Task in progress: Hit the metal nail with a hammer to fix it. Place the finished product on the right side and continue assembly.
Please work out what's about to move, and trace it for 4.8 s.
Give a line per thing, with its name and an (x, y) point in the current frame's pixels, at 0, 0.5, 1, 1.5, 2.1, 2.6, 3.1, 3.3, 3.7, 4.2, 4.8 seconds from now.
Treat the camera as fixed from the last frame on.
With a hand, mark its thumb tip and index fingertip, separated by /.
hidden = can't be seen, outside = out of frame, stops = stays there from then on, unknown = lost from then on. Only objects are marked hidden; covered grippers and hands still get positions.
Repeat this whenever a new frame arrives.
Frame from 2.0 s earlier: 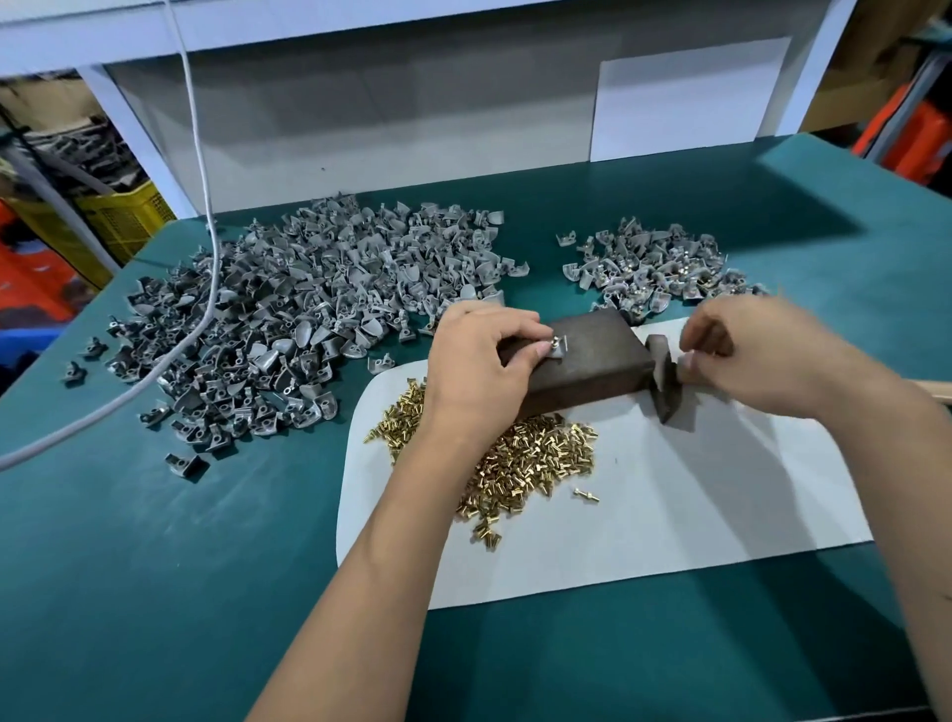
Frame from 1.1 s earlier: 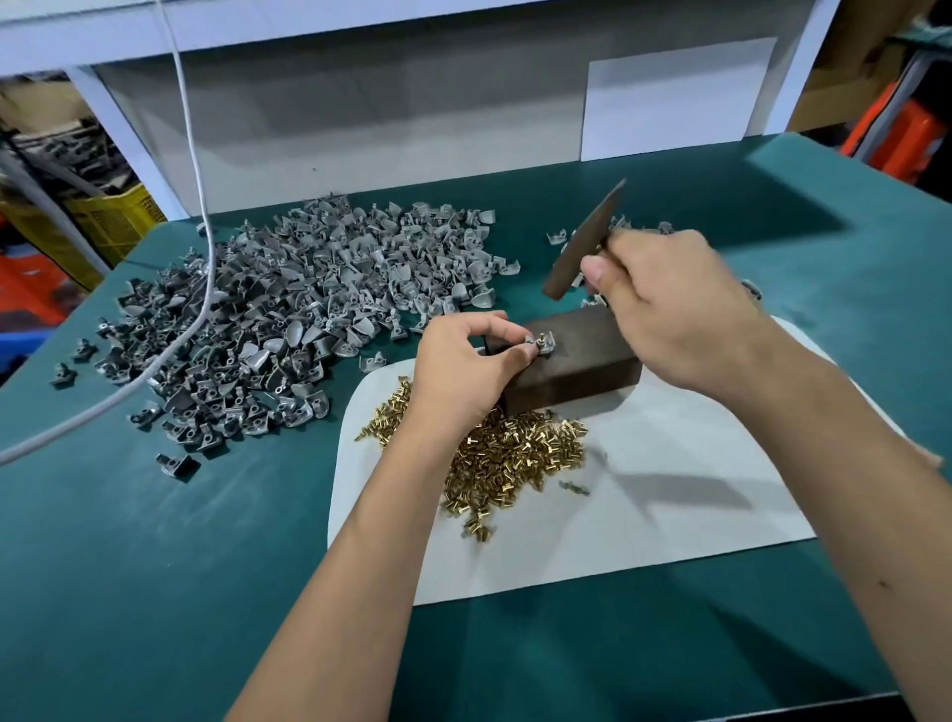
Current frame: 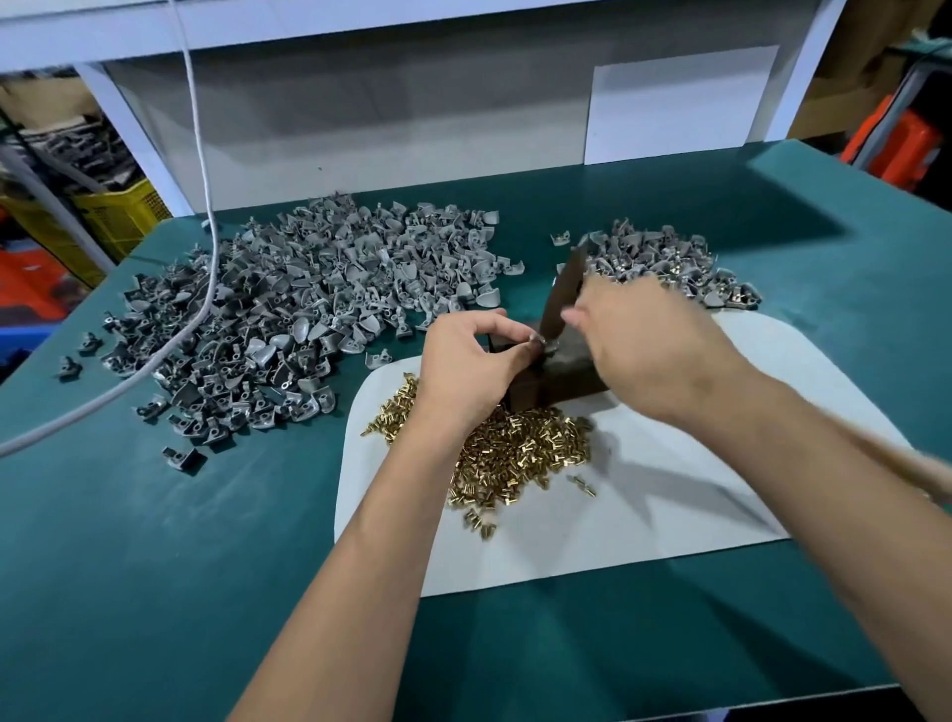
hammer with wooden handle: (562, 295) (565, 276) (552, 294) (676, 293) (732, 380) stops
small gray plastic clip: (546, 345) (547, 342) (543, 347) (549, 342) (557, 343) (601, 299) hidden hidden hidden hidden hidden
left hand: (535, 346)/(533, 342) (535, 345)/(531, 343) (531, 349)/(528, 346) (535, 338)/(544, 338) (543, 339)/(553, 335) (501, 302)/(506, 307) (493, 298)/(500, 305) (495, 298)/(502, 309) (394, 308)/(399, 309) (287, 409)/(281, 385) (344, 376)/(337, 369)
right hand: (570, 291)/(583, 304) (574, 278)/(595, 296) (561, 301)/(569, 316) (673, 326)/(700, 320) (564, 360)/(550, 325) (586, 297)/(628, 307) (616, 276)/(614, 250) (618, 278)/(615, 264) (519, 326)/(520, 314) (332, 427)/(352, 413) (376, 427)/(385, 437)

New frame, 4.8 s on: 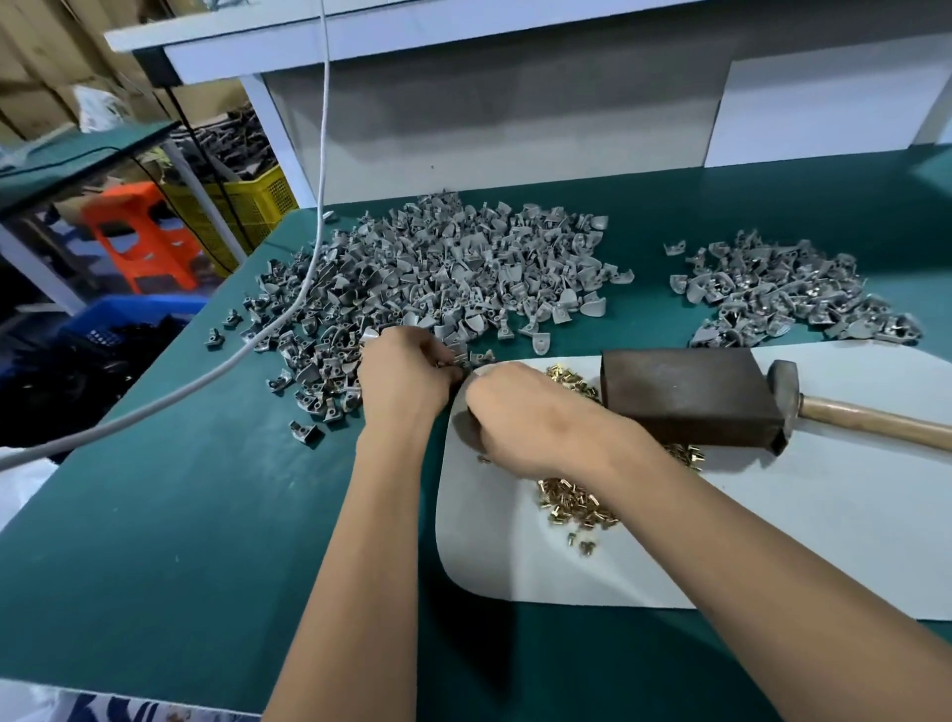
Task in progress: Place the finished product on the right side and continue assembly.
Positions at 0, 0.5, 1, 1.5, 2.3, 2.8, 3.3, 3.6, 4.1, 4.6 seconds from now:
small gray plastic clip: hidden hidden (433, 344) (609, 311) (650, 342) (661, 350) (659, 353) (653, 338) (664, 322) (662, 327)
small brass nail: hidden (656, 347) (669, 331) (720, 296) (667, 333) (676, 343) (673, 346) (669, 335) stops
left hand: (454, 370)/(449, 363) (462, 337)/(454, 355) (453, 341)/(425, 324) (601, 301)/(601, 284) (662, 365)/(650, 325) (670, 367)/(670, 326) (665, 368)/(667, 328) (663, 361)/(655, 315) (652, 325)/(658, 311) (662, 350)/(660, 311)
right hand: (486, 425)/(497, 437) (660, 355)/(661, 346) (679, 335)/(665, 322) (728, 300)/(730, 288) (674, 337)/(696, 307) (677, 345)/(697, 329) (676, 347)/(687, 339) (677, 340)/(670, 322) (686, 322)/(677, 320) (681, 329)/(676, 328)

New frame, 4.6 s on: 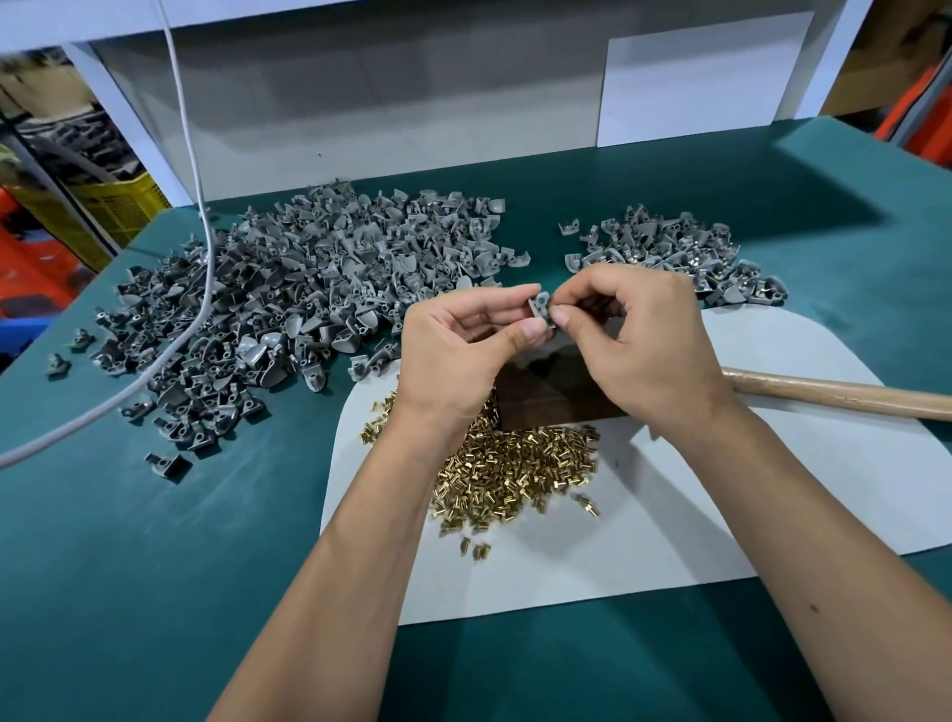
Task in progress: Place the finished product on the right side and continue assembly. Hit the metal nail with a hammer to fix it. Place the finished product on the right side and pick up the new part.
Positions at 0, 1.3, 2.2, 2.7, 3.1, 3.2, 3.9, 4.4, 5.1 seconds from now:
hammer with wooden handle: (765, 384) (690, 354) (589, 256) (579, 293) (587, 281) (615, 214) (567, 294) (592, 288) (688, 388)
small gray plastic clip: (540, 308) (552, 345) (558, 343) (551, 352) (555, 344) (557, 344) (554, 351) (554, 346) (560, 340)
small brass nail: (549, 310) (553, 340) (558, 340) (557, 340) (555, 340) (557, 341) (555, 342) (554, 343) hidden
left hand: (542, 331)/(536, 291) (544, 350)/(540, 339) (551, 350)/(546, 344) (547, 354)/(542, 350) (546, 350)/(540, 346) (548, 349)/(541, 345) (544, 350)/(540, 343) (545, 351)/(542, 348) (548, 346)/(560, 346)
right hand: (559, 308)/(553, 308) (707, 363)/(721, 361) (590, 261)/(622, 304) (577, 303)/(602, 333) (586, 279)/(611, 307) (595, 246)/(613, 276) (566, 290)/(580, 309) (584, 294)/(613, 321) (691, 366)/(683, 357)

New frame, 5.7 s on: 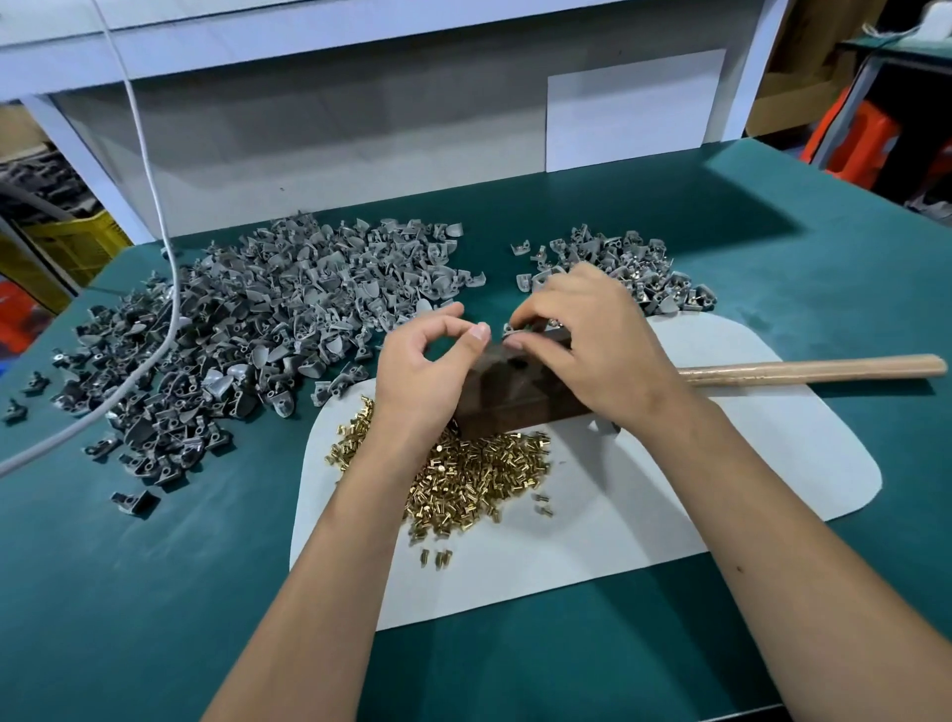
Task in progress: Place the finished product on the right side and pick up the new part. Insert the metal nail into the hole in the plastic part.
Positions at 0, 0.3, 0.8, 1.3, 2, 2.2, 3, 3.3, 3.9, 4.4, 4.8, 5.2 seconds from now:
small gray plastic clip: (509, 333) (546, 323) hidden hidden hidden hidden hidden hidden hidden hidden hidden hidden
small gray plastic clip: hidden hidden hidden (357, 369) (352, 345) (379, 331) (486, 333) (493, 332) (498, 325) (502, 340) (513, 345) (505, 338)
small brass nail: hidden hidden hidden hidden hidden (411, 436) hidden hidden hidden (511, 333) (517, 339) (513, 329)
left hand: (482, 329)/(489, 340) (450, 317)/(456, 335) (414, 333)/(419, 343) (349, 375)/(364, 366) (346, 340)/(348, 334) (373, 333)/(371, 330) (485, 352)/(485, 328) (491, 345)/(490, 326) (493, 342)/(490, 326) (497, 348)/(498, 332) (504, 353)/(506, 338) (507, 351)/(499, 330)
right hand: (508, 334)/(516, 330) (541, 312)/(568, 311) (616, 312)/(608, 271) (407, 440)/(394, 418) (402, 450)/(416, 442) (404, 429)/(417, 430) (497, 331)/(499, 312) (499, 323)/(503, 313) (509, 321)/(514, 305) (512, 339)/(533, 318) (524, 342)/(546, 326) (522, 331)/(529, 321)

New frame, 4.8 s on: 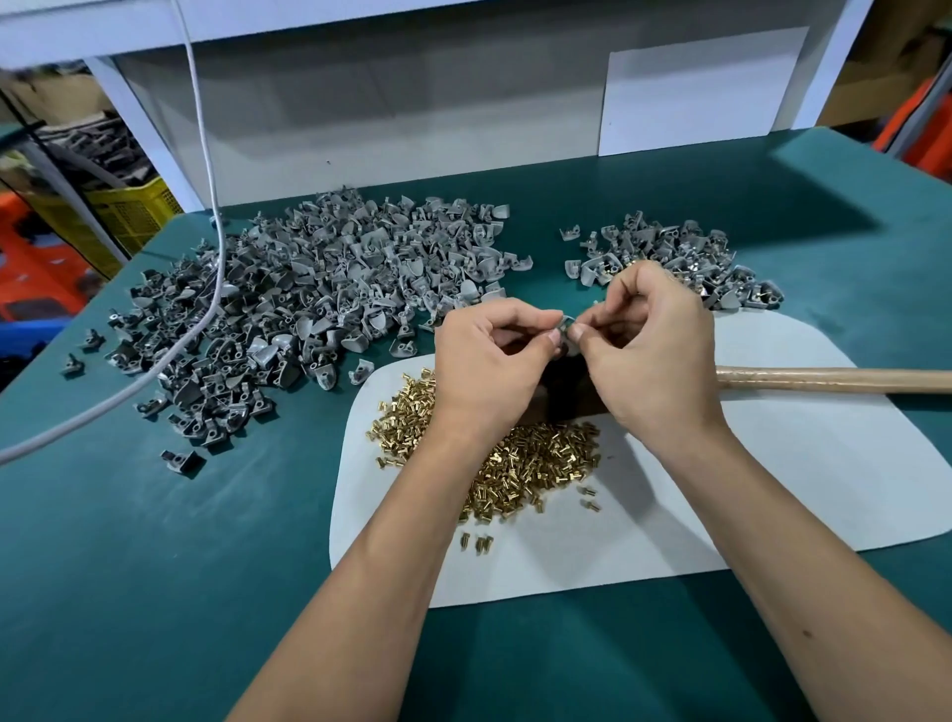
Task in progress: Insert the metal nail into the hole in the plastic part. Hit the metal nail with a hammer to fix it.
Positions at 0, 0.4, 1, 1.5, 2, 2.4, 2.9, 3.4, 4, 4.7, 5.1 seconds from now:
hammer with wooden handle: (776, 380) (776, 380) (776, 380) (776, 380) (776, 380) (776, 380) (776, 380) (776, 380) (676, 292) (606, 227) (606, 246)
small gray plastic clip: (565, 332) (558, 324) (551, 326) (554, 320) (550, 310) (546, 317) (546, 324) (565, 345) stops
small brass nail: (571, 326) (569, 315) (560, 326) (563, 319) (559, 310) (556, 320) (556, 327) (565, 342) stops
left hand: (555, 340)/(559, 324) (559, 338)/(552, 315) (554, 355)/(545, 317) (556, 338)/(551, 309) (530, 305)/(544, 306) (543, 345)/(542, 303) (549, 355)/(546, 316) (559, 356)/(563, 340) (556, 358)/(557, 354) stops
right hand: (577, 330)/(604, 314) (577, 317)/(587, 307) (566, 325)/(581, 321) (572, 317)/(573, 311) (572, 306)/(569, 309) (568, 317)/(565, 323) (568, 327)/(563, 329) (592, 319)/(591, 321) (686, 311)/(699, 318) (613, 241)/(630, 282) (602, 269)/(619, 305)

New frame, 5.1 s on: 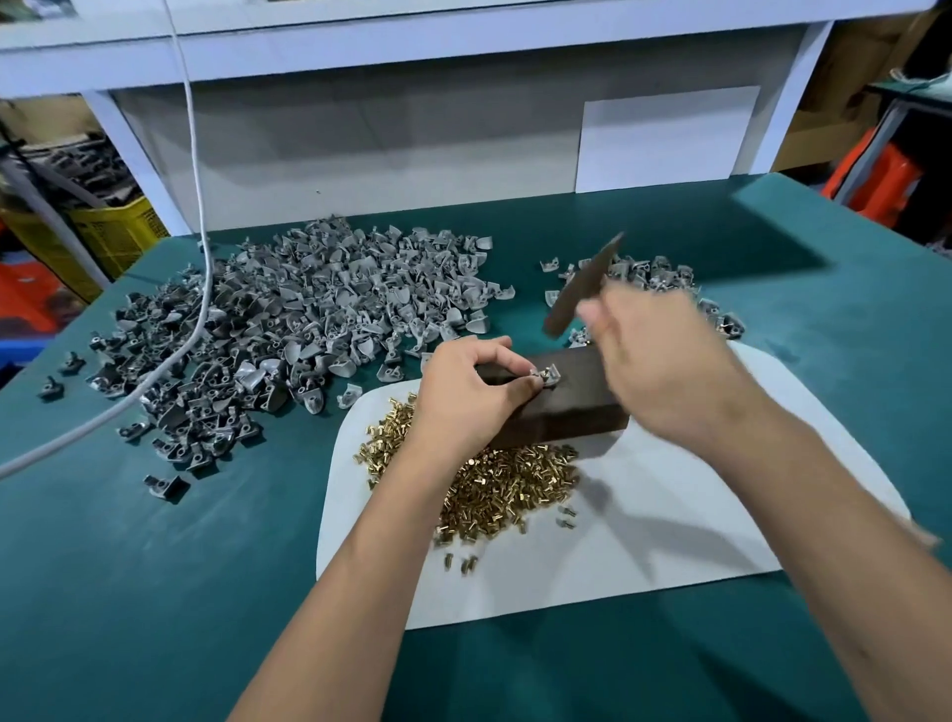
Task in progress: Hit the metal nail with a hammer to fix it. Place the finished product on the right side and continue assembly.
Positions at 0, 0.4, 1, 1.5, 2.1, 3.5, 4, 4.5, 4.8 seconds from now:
hammer with wooden handle: (582, 286) (563, 329) (561, 328) (586, 316) (642, 402) (730, 404) stops
small gray plastic clip: (547, 377) (547, 381) (546, 380) (548, 374) (545, 368) (537, 340) (537, 340) hidden hidden
small gray plastic clip: hidden hidden hidden hidden hidden hidden (365, 351) (470, 342) (522, 345)
small brass nail: hidden hidden hidden hidden hidden hidden hidden (506, 362) (533, 343)
left hand: (538, 384)/(538, 377) (535, 383)/(535, 375) (537, 382)/(537, 377) (538, 381)/(543, 377) (533, 374)/(542, 372) (342, 394)/(367, 372) (341, 372)/(365, 341) (466, 337)/(471, 329) (526, 361)/(527, 335)
right hand: (579, 304)/(595, 336) (563, 340)/(586, 367) (561, 336)/(576, 362) (587, 319)/(618, 341) (622, 350)/(615, 345) (442, 465)/(422, 445) (435, 461)/(433, 453) (520, 361)/(512, 357) (546, 339)/(538, 335)

